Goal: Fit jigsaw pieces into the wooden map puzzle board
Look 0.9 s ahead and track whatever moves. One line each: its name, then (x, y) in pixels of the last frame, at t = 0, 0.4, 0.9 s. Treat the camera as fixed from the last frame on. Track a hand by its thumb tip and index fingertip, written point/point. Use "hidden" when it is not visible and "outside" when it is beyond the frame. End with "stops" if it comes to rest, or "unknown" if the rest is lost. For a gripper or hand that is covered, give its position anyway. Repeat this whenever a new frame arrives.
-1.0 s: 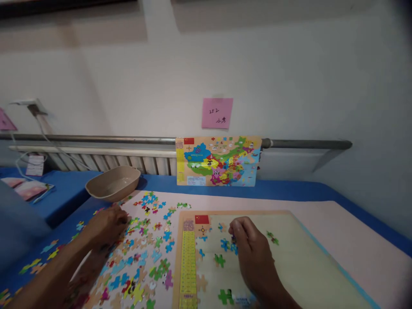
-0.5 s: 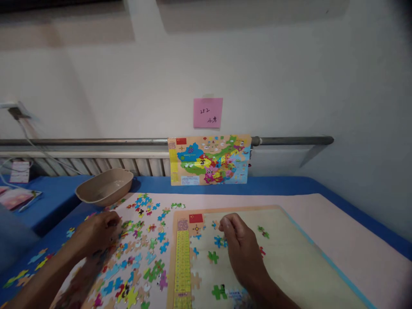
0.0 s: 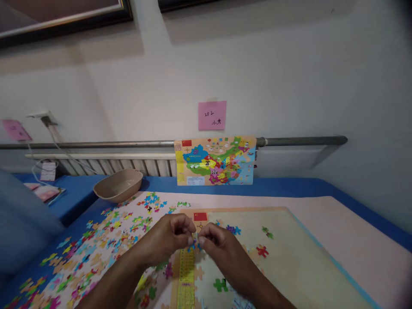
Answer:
left hand: (194, 242)/(194, 236) (200, 245)/(199, 238) (202, 242)/(202, 234)
right hand: (199, 237)/(200, 245) (205, 243)/(207, 247) (208, 242)/(206, 248)

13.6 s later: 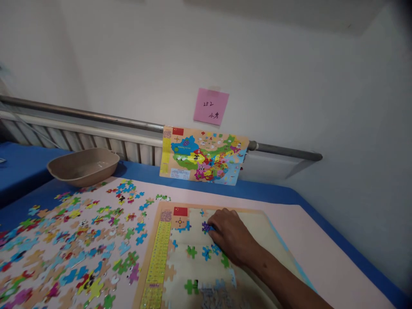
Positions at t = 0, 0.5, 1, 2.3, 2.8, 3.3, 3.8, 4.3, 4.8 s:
purple and blue jigsaw piece: (207, 227) (197, 227) stops
right hand: (211, 230)/(211, 229) (201, 230)/(200, 228) (200, 230)/(200, 228) (196, 230)/(195, 226) (192, 232)/(191, 227) (191, 233)/(191, 226) (191, 232)/(192, 229) (192, 229)/(193, 232) (195, 228)/(191, 223)

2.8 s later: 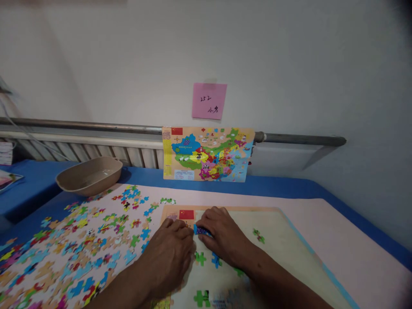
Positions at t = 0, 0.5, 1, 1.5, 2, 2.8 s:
right hand: (200, 236)/(198, 231) (199, 238)/(198, 231) (199, 237)/(199, 234) (200, 234)/(200, 236) (202, 233)/(198, 227) (217, 231)/(213, 232)

